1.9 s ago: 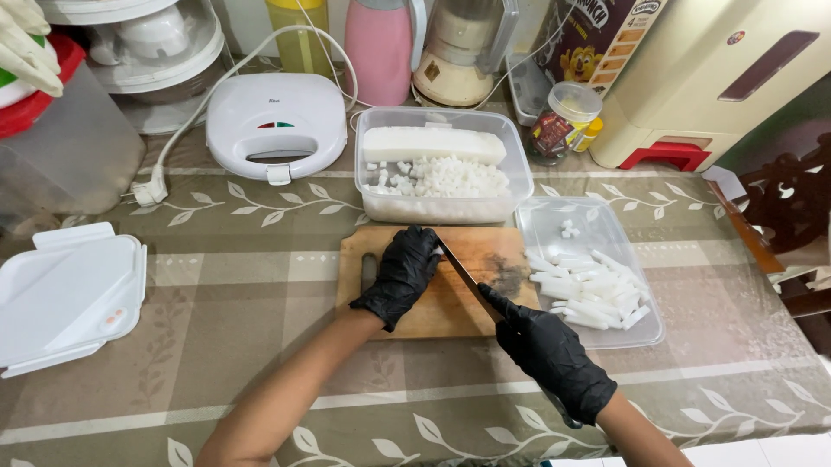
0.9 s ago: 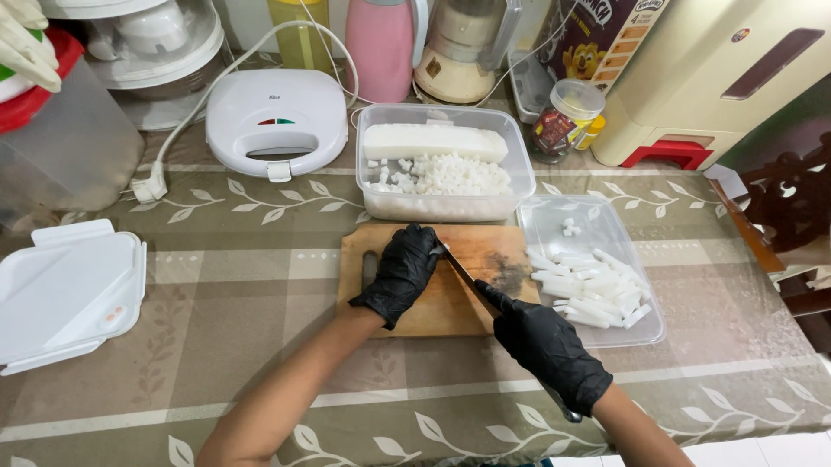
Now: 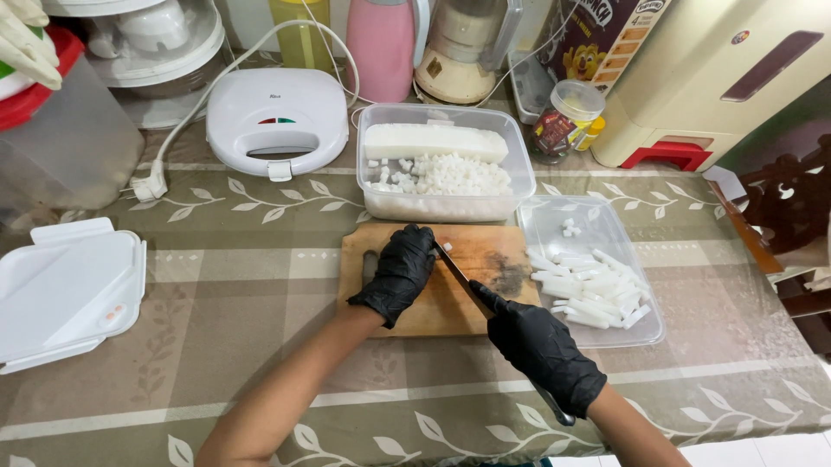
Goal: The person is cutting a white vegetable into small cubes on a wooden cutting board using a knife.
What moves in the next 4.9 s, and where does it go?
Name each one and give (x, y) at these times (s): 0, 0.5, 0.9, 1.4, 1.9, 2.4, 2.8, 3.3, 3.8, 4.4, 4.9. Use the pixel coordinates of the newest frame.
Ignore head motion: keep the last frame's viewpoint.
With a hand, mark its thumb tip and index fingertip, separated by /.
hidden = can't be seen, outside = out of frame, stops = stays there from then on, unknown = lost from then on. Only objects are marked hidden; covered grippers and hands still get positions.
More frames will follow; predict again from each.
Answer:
kitchen knife with black handle: (492, 318) (492, 319) (491, 320) (487, 324) (483, 323) (485, 322) (482, 325) (478, 326) (480, 326) (480, 313) (431, 289)
left hand: (441, 250)/(425, 254) (434, 254)/(423, 247) (440, 254)/(422, 251) (434, 261)/(420, 257) (432, 264)/(422, 256) (418, 262)/(411, 251) (444, 252)/(428, 252) (437, 250)/(424, 248) (436, 243)/(424, 239) (412, 222)/(401, 216) (425, 260)/(417, 243)
right hand: (505, 323)/(474, 279) (502, 326)/(475, 282) (503, 327)/(478, 284) (498, 327)/(470, 284) (489, 324)/(466, 283) (500, 330)/(469, 287) (492, 329)/(468, 287) (488, 328)/(461, 286) (476, 330)/(467, 287) (480, 321)/(466, 285) (451, 301)/(427, 282)

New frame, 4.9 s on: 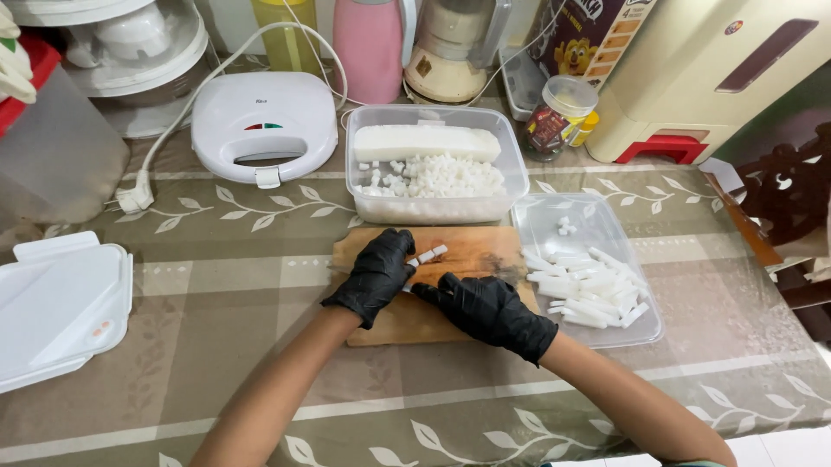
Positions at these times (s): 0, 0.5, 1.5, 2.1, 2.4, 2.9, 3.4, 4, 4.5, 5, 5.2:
white vegetable strip: (428, 256) (430, 253) (426, 255) (420, 257) (424, 256) (539, 229) (579, 214) (571, 222) hidden hidden hidden
left hand: (419, 264)/(411, 248) (427, 254)/(419, 243) (426, 260)/(419, 245) (426, 257)/(419, 247) (433, 259)/(423, 245) (541, 235)/(532, 220) (573, 218)/(572, 204) (559, 245)/(566, 207) (565, 228)/(568, 204) (564, 263)/(570, 245) (563, 264)/(569, 246)
right hand: (445, 307)/(420, 289) (422, 307)/(423, 291) (424, 262)/(419, 244) (416, 257)/(420, 240) (418, 262)/(421, 240) (537, 240)/(538, 215) (570, 219)/(577, 198) (574, 240)/(582, 208) (572, 225)/(572, 208) (595, 260)/(587, 246) (583, 264)/(578, 247)

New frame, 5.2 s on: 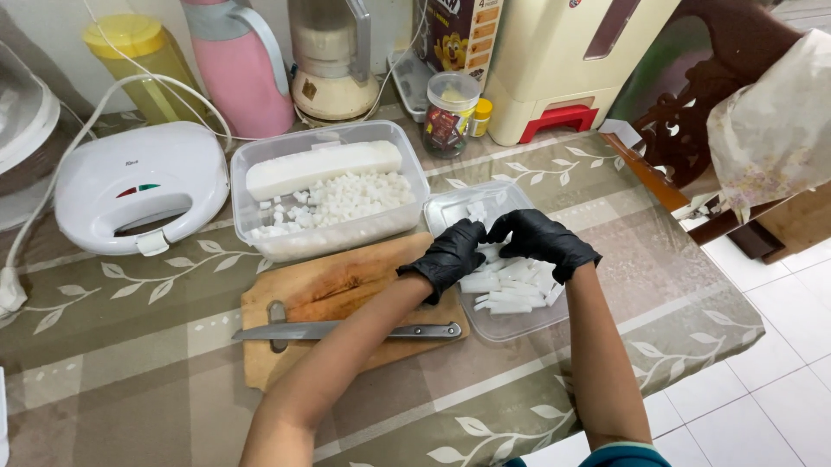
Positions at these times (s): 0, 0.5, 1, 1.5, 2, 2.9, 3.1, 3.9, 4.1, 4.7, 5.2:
kitchen knife with black handle: (349, 331) (349, 331) (349, 331) (349, 331) (349, 331) (349, 331) (349, 332) (401, 319) (415, 324) (416, 345) (412, 341)
white vegetable strip: (490, 246) (493, 247) (490, 247) (458, 237) (344, 287) (334, 290) (333, 292) (333, 292) (333, 292) (344, 285) (344, 285)
left hand: (484, 257)/(485, 238) (490, 256)/(492, 236) (492, 246)/(487, 229) (454, 240)/(452, 229) (350, 283)/(349, 274) (328, 292)/(315, 289) (316, 285)/(302, 280) (285, 256)/(278, 245) (323, 277)/(319, 268) (342, 282)/(341, 280) (343, 283)/(346, 279)
right hand: (495, 255)/(489, 239) (494, 255)/(495, 243) (490, 251)/(489, 238) (459, 248)/(459, 235) (351, 287)/(349, 279) (361, 304)/(353, 293) (363, 346)/(359, 326) (404, 339)/(396, 320) (414, 339)/(413, 312) (425, 354)/(393, 313) (415, 344)/(384, 307)

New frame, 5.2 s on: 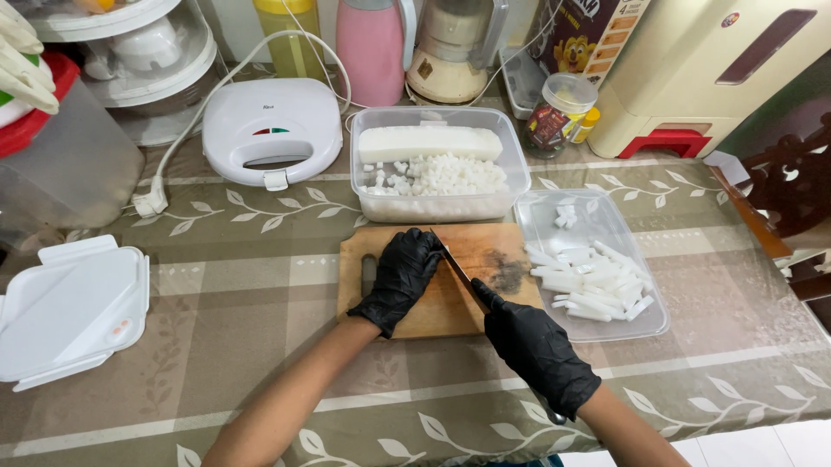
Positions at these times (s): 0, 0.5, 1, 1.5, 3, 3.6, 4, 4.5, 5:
kitchen knife with black handle: (492, 318) (498, 326) (489, 327) (486, 327) (481, 333) (475, 333) (471, 329) (481, 335) (443, 304)
left hand: (437, 250)/(438, 248) (439, 250)/(430, 255) (436, 249)/(431, 256) (438, 249)/(431, 257) (422, 257)/(418, 256) (418, 258)/(416, 257) (419, 256)/(414, 257) (417, 255)/(414, 254) (421, 256)/(415, 238)
right hand: (498, 320)/(475, 279) (510, 331)/(484, 289) (499, 332)/(478, 290) (500, 329)/(473, 285) (496, 336)/(471, 292) (486, 336)/(465, 293) (486, 337)/(458, 287) (490, 340)/(471, 300) (463, 316)/(434, 288)

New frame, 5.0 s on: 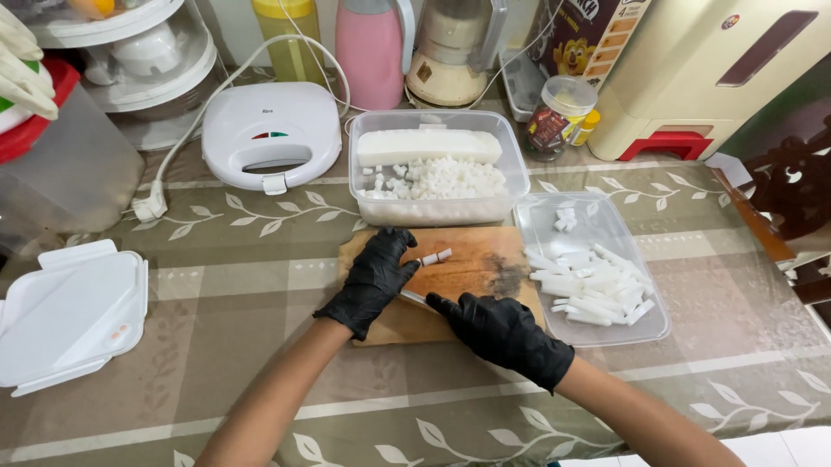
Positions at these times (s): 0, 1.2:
kitchen knife with black handle: (441, 310) (428, 296)
right hand: (461, 323)/(431, 295) (449, 260)/(441, 237)

